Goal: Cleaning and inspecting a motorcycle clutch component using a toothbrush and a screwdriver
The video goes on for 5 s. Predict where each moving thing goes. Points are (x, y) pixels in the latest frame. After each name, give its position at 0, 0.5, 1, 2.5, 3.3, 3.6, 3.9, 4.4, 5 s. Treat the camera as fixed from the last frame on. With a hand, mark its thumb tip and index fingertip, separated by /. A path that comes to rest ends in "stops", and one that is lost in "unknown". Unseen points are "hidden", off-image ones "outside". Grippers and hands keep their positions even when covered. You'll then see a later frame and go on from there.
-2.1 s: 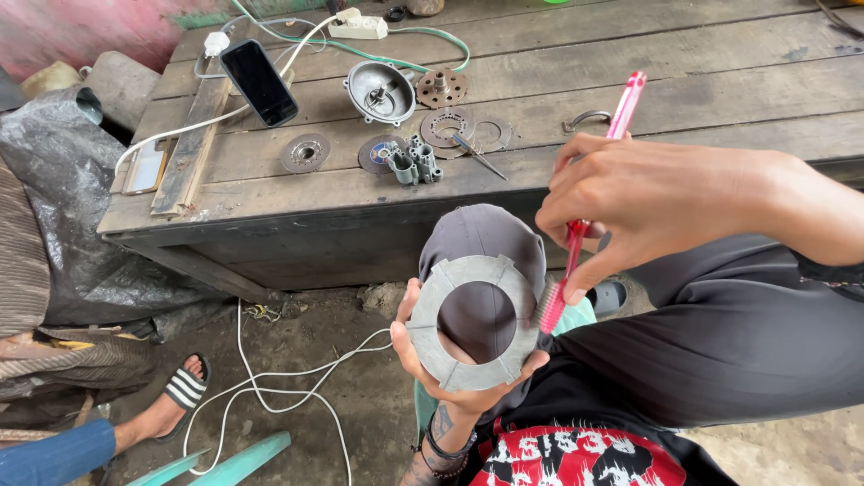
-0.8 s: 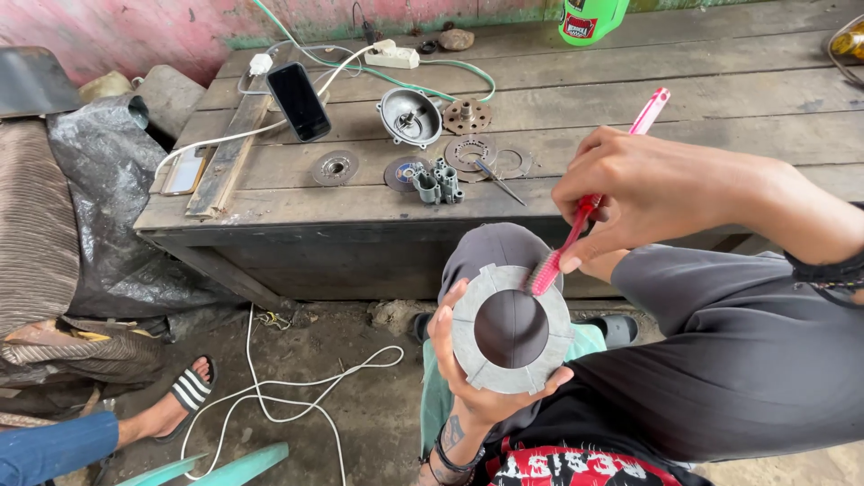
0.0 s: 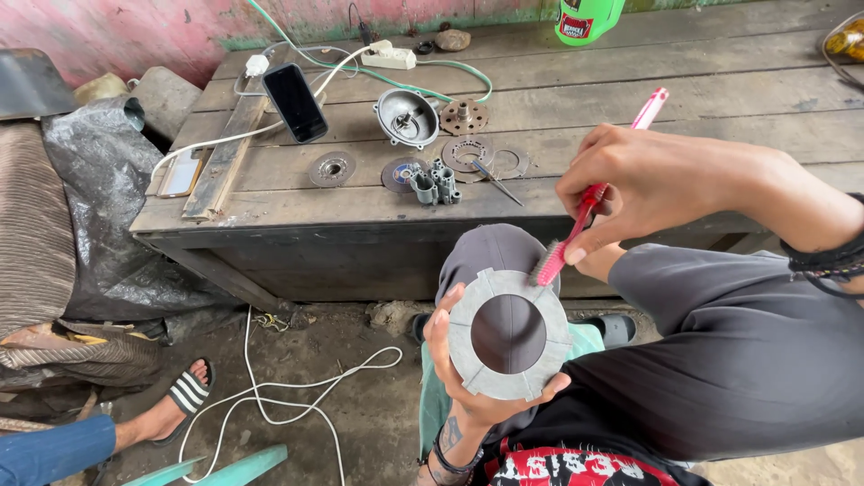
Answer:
pink toothbrush: (599, 188) (602, 200) (599, 209) (594, 206) (604, 195) (594, 207) (587, 229) (599, 200) (607, 195)
right hand: (571, 260)/(601, 232) (571, 275)/(605, 245) (567, 286)/(608, 257) (571, 284)/(599, 238) (573, 278)/(605, 228) (568, 293)/(597, 242) (563, 319)/(592, 267) (570, 280)/(596, 239) (572, 277)/(600, 236)

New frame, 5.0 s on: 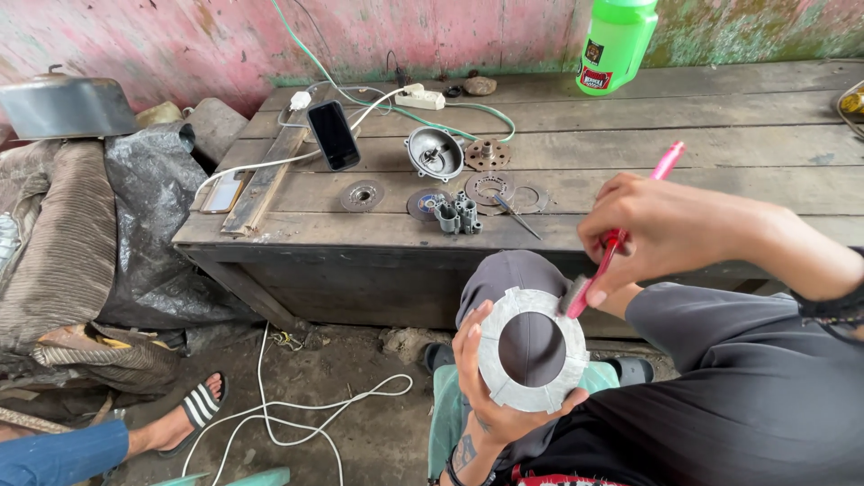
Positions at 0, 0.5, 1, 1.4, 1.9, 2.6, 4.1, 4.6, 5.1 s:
pink toothbrush: (622, 229) (605, 243) (607, 250) (613, 243) (617, 233) (621, 224) (608, 242) stops
right hand: (588, 304)/(615, 267) (575, 284)/(601, 283) (570, 329)/(613, 292) (574, 326)/(622, 282) (580, 313)/(624, 276) (577, 310)/(616, 273) (572, 334)/(609, 288) (570, 334)/(615, 285) (573, 332)/(606, 286)

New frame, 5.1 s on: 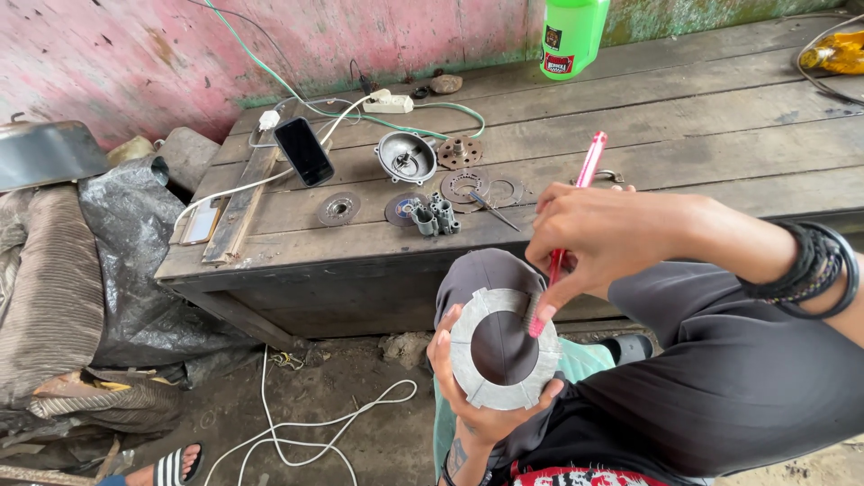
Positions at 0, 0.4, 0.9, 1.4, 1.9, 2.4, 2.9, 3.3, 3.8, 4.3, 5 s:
pink toothbrush: (566, 235) (570, 235) (574, 230) (569, 233) (575, 202) (577, 205) (567, 244) (557, 235) (554, 233) (565, 195) (565, 189)
right hand: (542, 327)/(572, 277) (546, 327)/(573, 279) (546, 320)/(580, 272) (545, 328)/(576, 277) (541, 283)/(583, 241) (545, 291)/(578, 251) (545, 336)/(573, 284) (542, 330)/(552, 281) (541, 329)/(545, 278) (544, 281)/(553, 233) (542, 282)/(554, 237)

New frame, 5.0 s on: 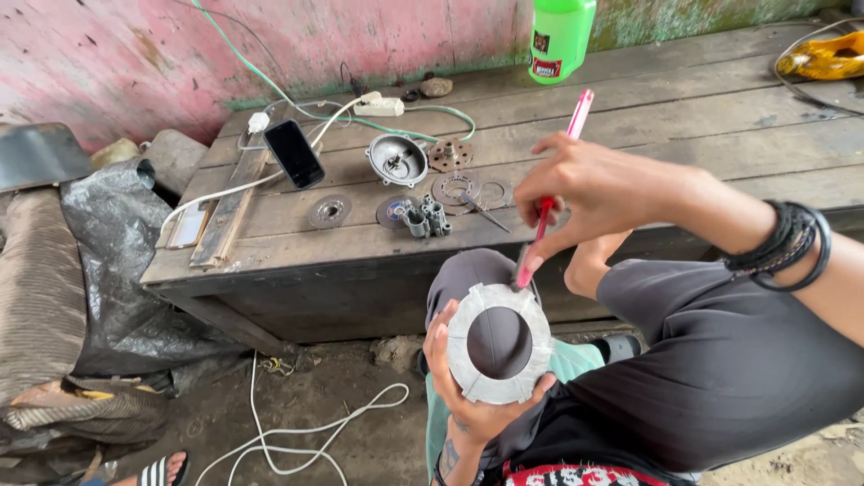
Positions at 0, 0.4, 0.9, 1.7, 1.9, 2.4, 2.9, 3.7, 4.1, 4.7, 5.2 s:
pink toothbrush: (552, 189) (528, 209) (512, 232) (517, 231) (525, 199) (524, 202) (521, 220) (524, 192) (520, 200) (525, 194) (517, 217)
right hand: (532, 281)/(543, 236) (510, 289)/(519, 253) (495, 321)/(508, 277) (504, 325)/(516, 279) (495, 283)/(517, 242) (495, 284)/(515, 244) (498, 313)/(515, 267) (489, 273)/(516, 234) (489, 284)/(514, 241) (492, 282)/(513, 239) (491, 309)/(511, 263)

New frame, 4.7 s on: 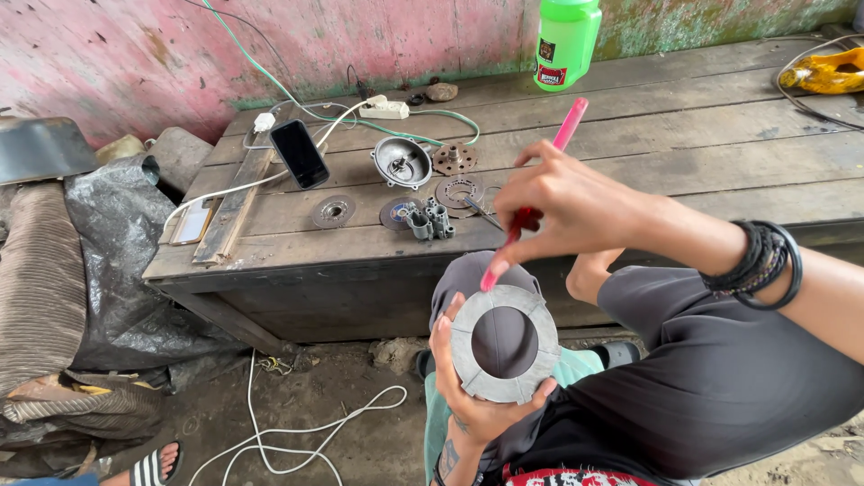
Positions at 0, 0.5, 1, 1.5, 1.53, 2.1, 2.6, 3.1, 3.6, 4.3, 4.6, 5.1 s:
pink toothbrush: (533, 194) (525, 216) (533, 202) (531, 192) (539, 182) (516, 236) (513, 237) (511, 255) (519, 225) (514, 256) (520, 240) (514, 228)
left hand: (553, 381)/(442, 326) (554, 378)/(441, 320) (557, 381)/(445, 322) (554, 377)/(444, 321) (554, 378)/(444, 322) (558, 377)/(442, 320) (553, 373)/(434, 317) (551, 373)/(428, 318) (552, 374)/(429, 316) (548, 373)/(418, 317) (551, 375)/(424, 319) (551, 375)/(428, 316)
right hand: (499, 281)/(520, 238) (497, 307)/(518, 262) (494, 290)/(520, 250) (494, 284)/(516, 240) (493, 279)/(518, 237) (488, 330)/(505, 284) (476, 340)/(494, 287) (478, 355)/(485, 307) (472, 330)/(500, 275) (481, 366)/(502, 307) (488, 333)/(507, 287) (494, 325)/(507, 278)

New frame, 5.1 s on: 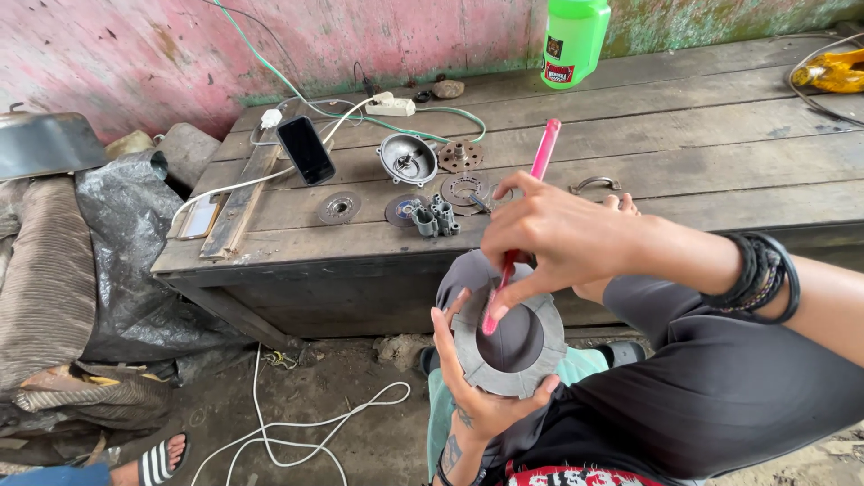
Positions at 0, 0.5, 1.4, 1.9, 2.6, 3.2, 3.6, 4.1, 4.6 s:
pink toothbrush: (520, 225) (516, 224) (534, 205) (524, 230) (526, 216) (526, 216) (531, 208) (523, 221) (529, 200)
right hand: (498, 323)/(512, 276) (484, 327)/(500, 276) (505, 295)/(525, 254) (502, 328)/(519, 281) (500, 309)/(523, 264) (502, 313)/(525, 265) (502, 300)/(523, 256) (498, 317)/(517, 272) (494, 286)/(520, 244)

